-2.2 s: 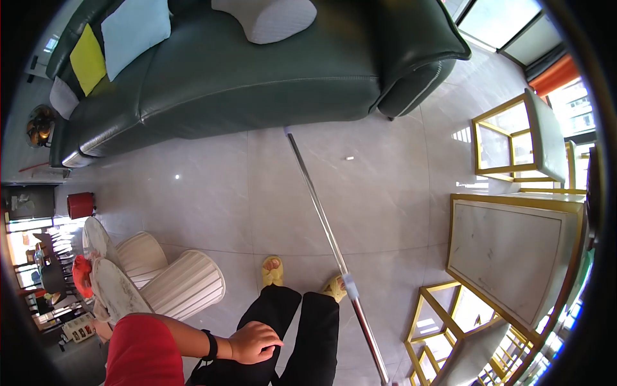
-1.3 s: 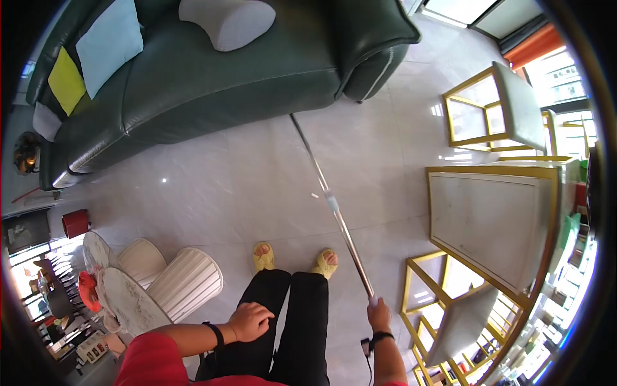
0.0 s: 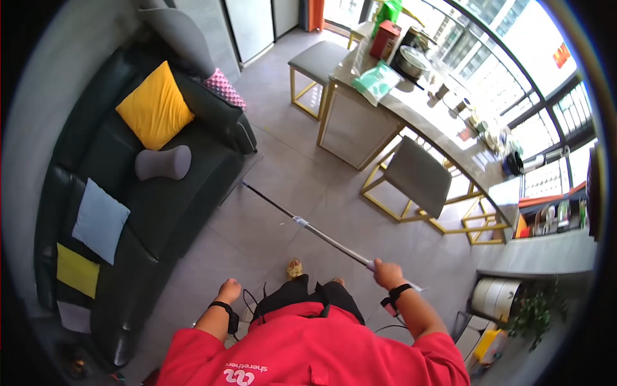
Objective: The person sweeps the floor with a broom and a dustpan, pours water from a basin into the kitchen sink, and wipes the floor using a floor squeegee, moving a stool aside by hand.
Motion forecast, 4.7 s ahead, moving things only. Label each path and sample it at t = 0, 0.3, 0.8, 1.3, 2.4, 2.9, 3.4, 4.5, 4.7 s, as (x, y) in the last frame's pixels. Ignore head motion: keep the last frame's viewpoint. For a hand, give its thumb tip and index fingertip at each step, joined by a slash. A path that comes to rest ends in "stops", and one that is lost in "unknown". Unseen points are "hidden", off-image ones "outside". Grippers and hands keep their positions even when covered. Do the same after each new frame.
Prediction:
floor squeegee with lilac grip: (302, 222) (354, 253) (419, 321) (415, 307) (289, 108) (301, 131) (333, 192) (410, 365) (402, 339)
left hand: (239, 285)/(235, 281) (252, 274)/(249, 270) (312, 280)/(309, 273) (334, 275)/(331, 271) (290, 120)/(286, 121) (312, 156)/(296, 151) (343, 222)/(323, 204) (376, 350)/(374, 343) (372, 322)/(370, 319)
right hand: (379, 272)/(380, 267) (429, 301)/(429, 298) (464, 375)/(467, 371) (458, 370)/(461, 365) (350, 125)/(350, 125) (406, 165)/(394, 181) (459, 301)/(445, 311) unknown

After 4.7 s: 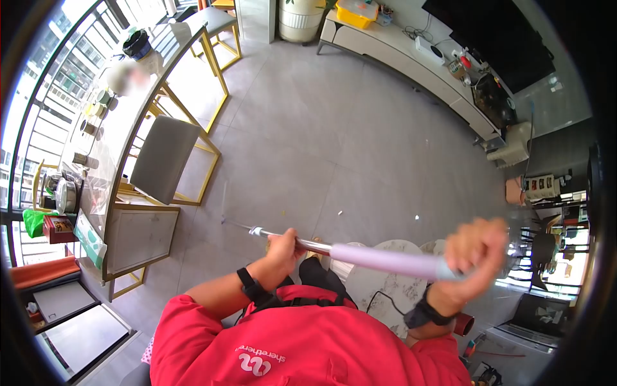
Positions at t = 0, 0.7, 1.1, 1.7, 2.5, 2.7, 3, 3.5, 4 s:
floor squeegee with lilac grip: (289, 240) (373, 217) (385, 216) (241, 233) (331, 60) (309, 52) (311, 35) outside outside
left hand: (296, 231)/(293, 234) (392, 213)/(376, 217) (392, 214)/(389, 216) (255, 219)/(258, 223) (315, 95)/(316, 100) (294, 82)/(295, 85) (313, 68)/(314, 71) (314, 7)/(317, 11) (247, 23)/(248, 27)
right hand: (499, 239)/(483, 247) (543, 250)/(532, 256) (499, 328)/(493, 320) (399, 203)/(382, 216) (435, 5)/(435, 14) outside/(383, 1) outside outside outside

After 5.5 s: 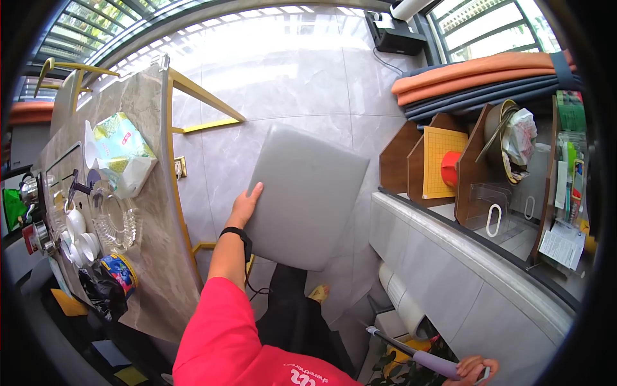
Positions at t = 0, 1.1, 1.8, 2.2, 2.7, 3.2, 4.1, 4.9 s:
floor squeegee with lilac grip: (384, 337) (400, 336) (388, 333) (378, 328) outside hidden outside (343, 344)
gray cushioned stool with gold frame: (305, 196) (224, 202) (208, 218) (203, 230) (214, 233) stops
left hand: (258, 185)/(251, 193) (266, 183)/(262, 175) (244, 267)/(237, 254) (234, 275)/(229, 265) (274, 264)/(270, 256) (356, 325)/(350, 319) (352, 278)/(350, 280) (321, 256)/(318, 257)
right hand: (480, 368)/(477, 366) (481, 366)/(484, 360) (476, 365)/(480, 358) (467, 365)/(477, 356) outside unknown

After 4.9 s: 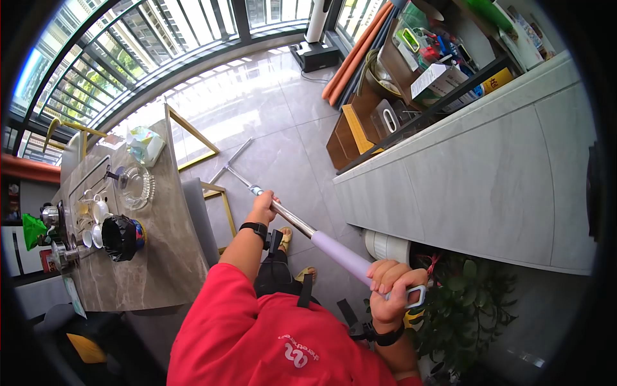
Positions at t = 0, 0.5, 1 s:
floor squeegee with lilac grip: (273, 204) (286, 192) (274, 202)
left hand: (272, 192)/(270, 194) (292, 181)/(290, 184) (283, 195)/(281, 196)
right hand: (404, 286)/(402, 283) (432, 335)/(431, 323) (386, 294)/(389, 290)

